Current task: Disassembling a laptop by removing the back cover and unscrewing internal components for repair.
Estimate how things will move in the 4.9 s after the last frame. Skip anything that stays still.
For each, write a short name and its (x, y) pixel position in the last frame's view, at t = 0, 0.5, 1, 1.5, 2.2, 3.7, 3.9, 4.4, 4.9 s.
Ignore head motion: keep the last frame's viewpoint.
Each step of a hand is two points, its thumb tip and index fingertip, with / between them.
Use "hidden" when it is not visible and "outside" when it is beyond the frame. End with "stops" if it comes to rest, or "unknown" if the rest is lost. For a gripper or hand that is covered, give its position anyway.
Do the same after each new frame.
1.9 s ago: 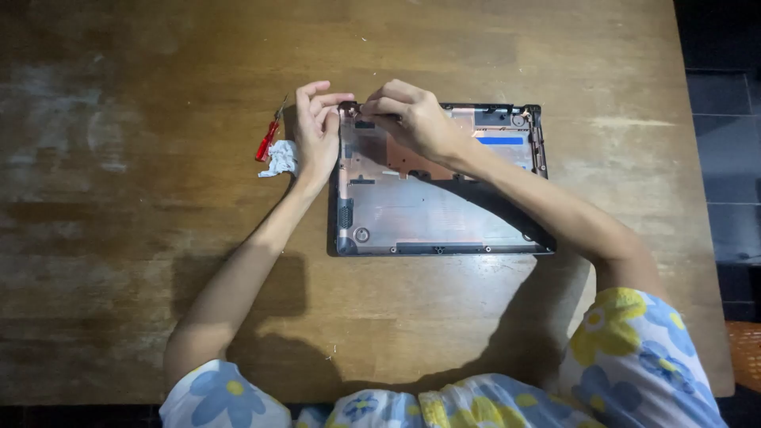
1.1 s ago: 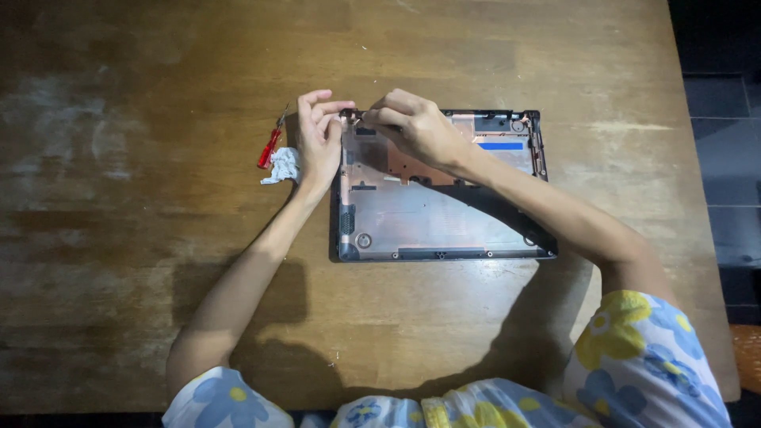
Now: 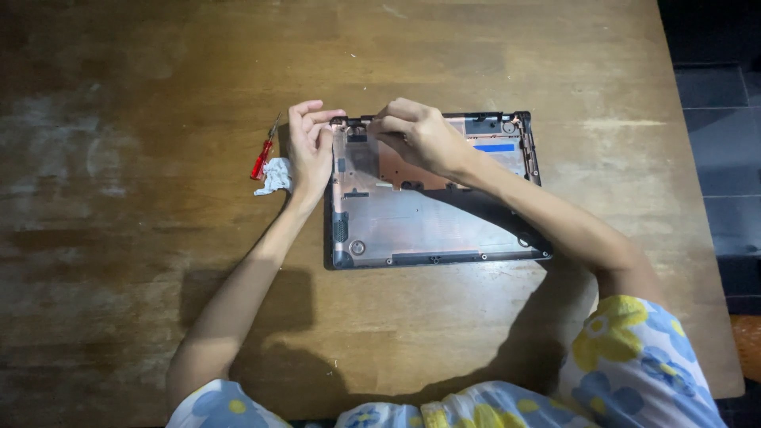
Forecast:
thin black brush: (370, 124) (364, 122) (397, 106) (402, 107) (396, 121) (420, 115) (423, 116) (438, 113) (433, 114)
left hand: (326, 131)/(318, 103) (327, 131)/(318, 104) (340, 127)/(326, 109) (354, 115)/(364, 112) stops
right hand: (375, 132)/(378, 135) (369, 125)/(371, 124) (384, 114)/(381, 111) (391, 115)/(387, 111) (386, 127)/(385, 123) (415, 119)/(418, 121) (414, 125)/(418, 125) (436, 115)/(448, 124) (428, 118)/(435, 118)

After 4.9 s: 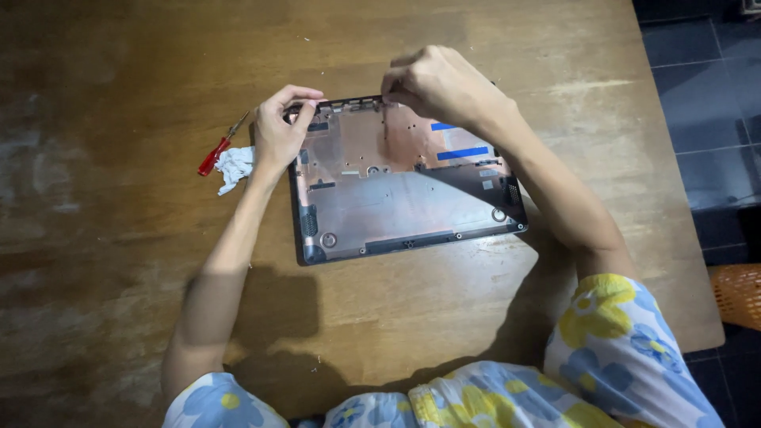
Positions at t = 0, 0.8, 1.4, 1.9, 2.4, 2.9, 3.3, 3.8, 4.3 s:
thin black brush: (390, 93) (407, 88) (403, 88) (402, 87) (439, 82) (441, 97) (460, 94) (449, 98) (444, 99)
right hand: (385, 97)/(393, 97) (398, 103)/(404, 98) (391, 100)/(395, 98) (387, 100)/(395, 100) (435, 81)/(438, 86) (433, 107)/(430, 99) (442, 95)/(439, 94) (442, 98)/(436, 101) (435, 102)/(428, 98)

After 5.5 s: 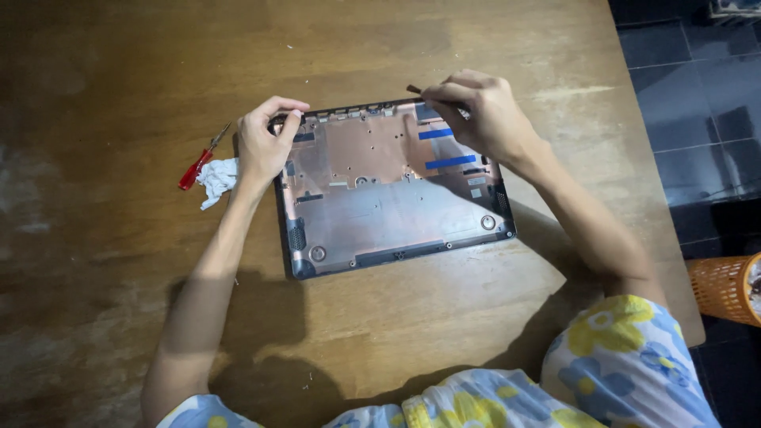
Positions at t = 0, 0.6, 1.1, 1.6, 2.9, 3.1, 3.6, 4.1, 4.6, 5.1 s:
thin black brush: (438, 100) (444, 115) (453, 123) (459, 81) (469, 76) (467, 77) (472, 76) (473, 73) (490, 73) (491, 74)
right hand: (431, 103)/(426, 97) (441, 119)/(433, 116) (442, 124)/(436, 123) (442, 89)/(443, 94) (458, 79)/(468, 98) (455, 79)/(464, 94) (461, 79)/(469, 98) (467, 72)/(488, 93) (478, 70)/(495, 100) (477, 74)/(479, 90)

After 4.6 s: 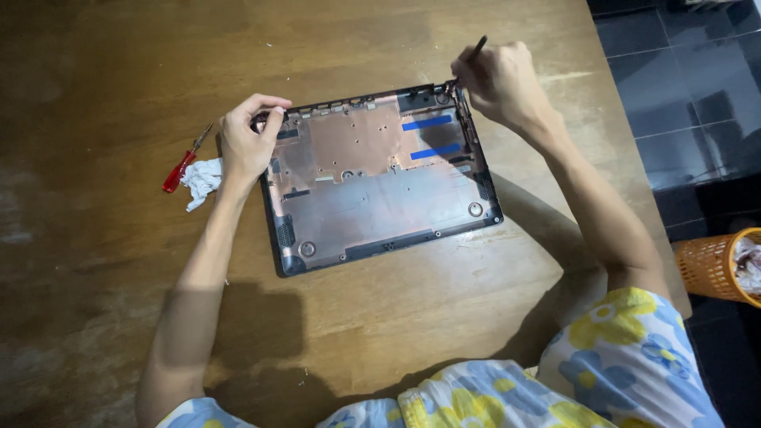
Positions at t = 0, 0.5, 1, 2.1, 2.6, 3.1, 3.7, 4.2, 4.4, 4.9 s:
thin black brush: (468, 61) (470, 61) (476, 58) (478, 91) (482, 90) (474, 96) (447, 97) (447, 88) (440, 106) (445, 108)
right hand: (457, 58)/(475, 87) (456, 62)/(459, 78) (466, 57)/(476, 80) (466, 96)/(487, 121) (466, 100)/(483, 118) (464, 104)/(458, 110) (434, 105)/(431, 106) (444, 90)/(452, 110) (438, 114)/(428, 113) (436, 111)/(469, 131)

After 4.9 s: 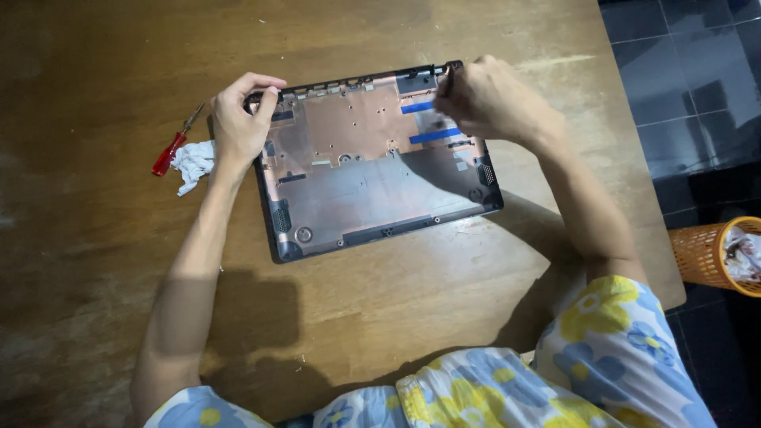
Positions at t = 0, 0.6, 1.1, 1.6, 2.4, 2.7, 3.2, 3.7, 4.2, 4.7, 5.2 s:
thin black brush: (447, 90) (448, 98) (447, 111) (420, 80) (355, 121) (342, 115) (357, 99) (349, 151) (371, 170) (357, 200) (354, 219)
right hand: (437, 93)/(471, 114) (433, 107)/(438, 114) (436, 124)/(450, 139) (405, 90)/(397, 95) (335, 139)/(341, 152) (325, 128)/(328, 138) (337, 110)/(354, 130) (334, 166)/(331, 166) (364, 190)/(370, 200) (346, 226)/(348, 231) (341, 245)/(377, 246)

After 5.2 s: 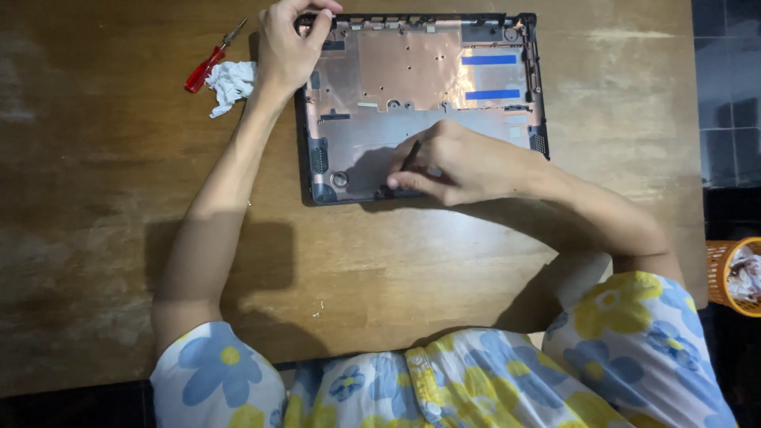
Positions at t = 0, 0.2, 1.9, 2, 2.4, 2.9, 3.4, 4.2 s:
thin black brush: (407, 163) (419, 157) (494, 159) (494, 165) (508, 166) (511, 154) (546, 130) (582, 113)
right hand: (390, 188)/(424, 197) (404, 183)/(431, 191) (481, 165)/(509, 178) (474, 175)/(472, 180) (485, 177)/(486, 185) (499, 163)/(496, 166) (536, 139)/(546, 148) (568, 118)/(565, 136)

